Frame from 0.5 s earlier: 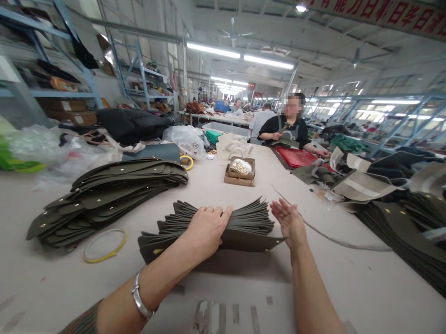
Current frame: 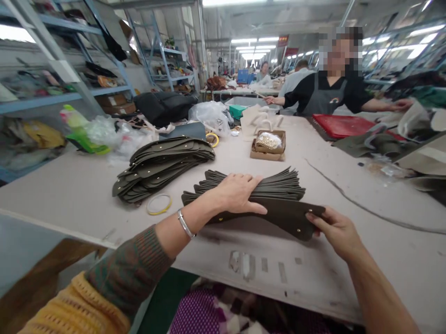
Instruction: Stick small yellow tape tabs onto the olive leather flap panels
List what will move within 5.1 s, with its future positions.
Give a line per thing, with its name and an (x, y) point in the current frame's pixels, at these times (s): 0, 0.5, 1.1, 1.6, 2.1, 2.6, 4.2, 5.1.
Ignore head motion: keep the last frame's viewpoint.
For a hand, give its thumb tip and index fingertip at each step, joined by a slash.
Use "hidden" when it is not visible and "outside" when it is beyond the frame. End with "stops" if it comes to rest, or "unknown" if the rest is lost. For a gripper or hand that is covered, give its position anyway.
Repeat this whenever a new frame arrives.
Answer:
stack of olive leather panels: (251, 202) (245, 207) (242, 201) (236, 197) (249, 191) (238, 189) (270, 186) (267, 192)
left hand: (267, 211)/(263, 178) (273, 207)/(264, 180) (249, 217)/(265, 181) (248, 214)/(263, 180) unknown
right hand: (307, 215)/(309, 217) (294, 214)/(295, 215) (327, 175)/(308, 170) (307, 170)/(287, 167) (298, 162)/(276, 171) (319, 187)/(287, 178) (300, 191)/(310, 174) (283, 233)/(277, 224)

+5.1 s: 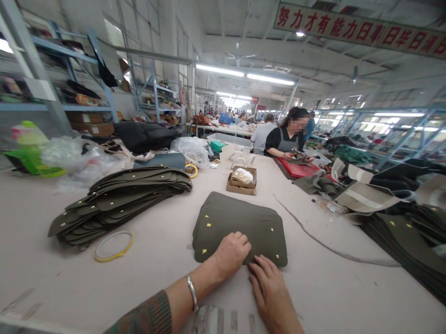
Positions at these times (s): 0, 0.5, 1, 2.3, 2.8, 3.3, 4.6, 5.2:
thin yellow tape roll: (114, 246) (114, 246) (123, 250) hidden hidden hidden (243, 254) (243, 254)
olive leather flap panel: (239, 241) (240, 258) stops
left hand: (249, 253)/(248, 253) (150, 256)/(157, 246) (121, 262)/(122, 265) unknown
right hand: (255, 276)/(249, 265) (255, 296)/(251, 283) (260, 300)/(258, 285) unknown

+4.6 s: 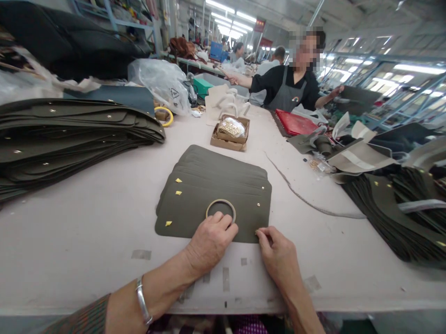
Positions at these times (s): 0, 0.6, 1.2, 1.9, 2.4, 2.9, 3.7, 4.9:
thin yellow tape roll: (221, 212) (221, 213) (221, 215) (226, 238) (239, 230) (226, 223) (225, 223) (221, 247)
left hand: (233, 233)/(231, 234) (231, 233)/(231, 233) (229, 231)/(238, 230) (236, 261)/(246, 249) (252, 254)/(249, 261) (239, 247)/(236, 248) (238, 247)/(236, 249) (233, 267)/(244, 243)
right hand: (259, 232)/(258, 235) (261, 238)/(254, 235) (256, 244)/(255, 251) (251, 264)/(241, 266) (256, 242)/(255, 245) (257, 225)/(255, 230) (257, 227)/(253, 228) (247, 268)/(240, 259)

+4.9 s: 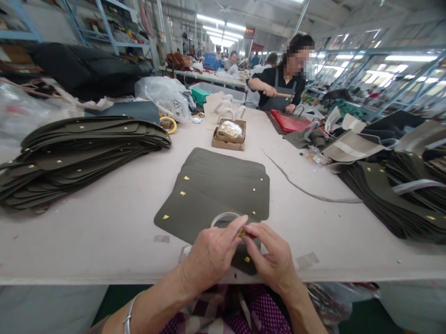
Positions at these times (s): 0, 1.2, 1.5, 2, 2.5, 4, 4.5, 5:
thin yellow tape roll: (227, 225) (222, 214) (222, 215) (221, 214) (222, 214) (224, 211) (228, 214) (241, 210)
left hand: (238, 239)/(246, 219) (235, 229)/(234, 233) (234, 231)/(234, 234) (234, 231)/(234, 234) (234, 231)/(234, 234) (234, 226)/(242, 216) (238, 228)/(244, 222) (253, 222)/(251, 228)
right hand: (250, 240)/(243, 233) (255, 212)/(255, 216) (253, 212)/(253, 215) (257, 215)/(256, 217) (249, 208)/(248, 208) (252, 225)/(247, 218) (251, 230)/(245, 233) (258, 213)/(257, 217)

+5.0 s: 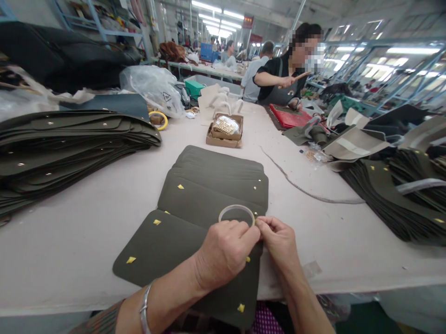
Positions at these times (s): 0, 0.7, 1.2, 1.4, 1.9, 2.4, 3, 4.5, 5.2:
thin yellow tape roll: (236, 219) (225, 214) (226, 214) (225, 213) (220, 209) (226, 217) (235, 215) (227, 211) (225, 213)
left hand: (250, 234)/(248, 240) (238, 232)/(237, 236) (238, 232)/(237, 236) (238, 231)/(237, 235) (231, 222)/(239, 220) (241, 235)/(248, 218) (249, 230)/(247, 237) (240, 228)/(238, 232) (236, 226)/(244, 207)
right hand: (256, 221)/(255, 225) (257, 214)/(257, 212) (256, 215)/(254, 218) (255, 215)/(253, 216) (261, 225)/(256, 224) (250, 235)/(242, 234) (258, 219)/(258, 224) (256, 210)/(256, 217) (252, 229)/(246, 223)

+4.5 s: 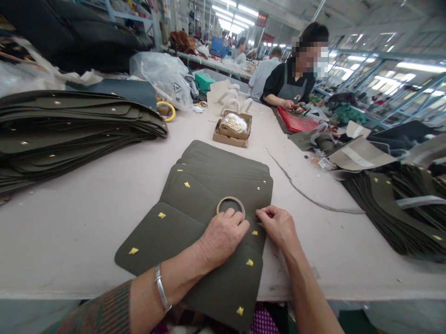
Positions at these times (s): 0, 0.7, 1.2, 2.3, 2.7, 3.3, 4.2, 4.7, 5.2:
thin yellow tape roll: (231, 210) (232, 212) (229, 215) (226, 199) (227, 204) (226, 205) (235, 206) stops
left hand: (243, 228)/(241, 232) (242, 226)/(252, 208) (243, 227)/(242, 231) (241, 215)/(241, 219) (241, 221)/(239, 224) (239, 221)/(238, 225) (248, 218)/(256, 209) (247, 224)/(252, 219) (248, 215)/(247, 221)
right hand: (259, 211)/(258, 218) (258, 230)/(251, 224) (255, 231)/(249, 233) (256, 200)/(257, 201) (255, 201)/(253, 203) (258, 204)/(256, 204) (260, 219)/(257, 217) (256, 224)/(250, 226) (261, 208)/(260, 214)

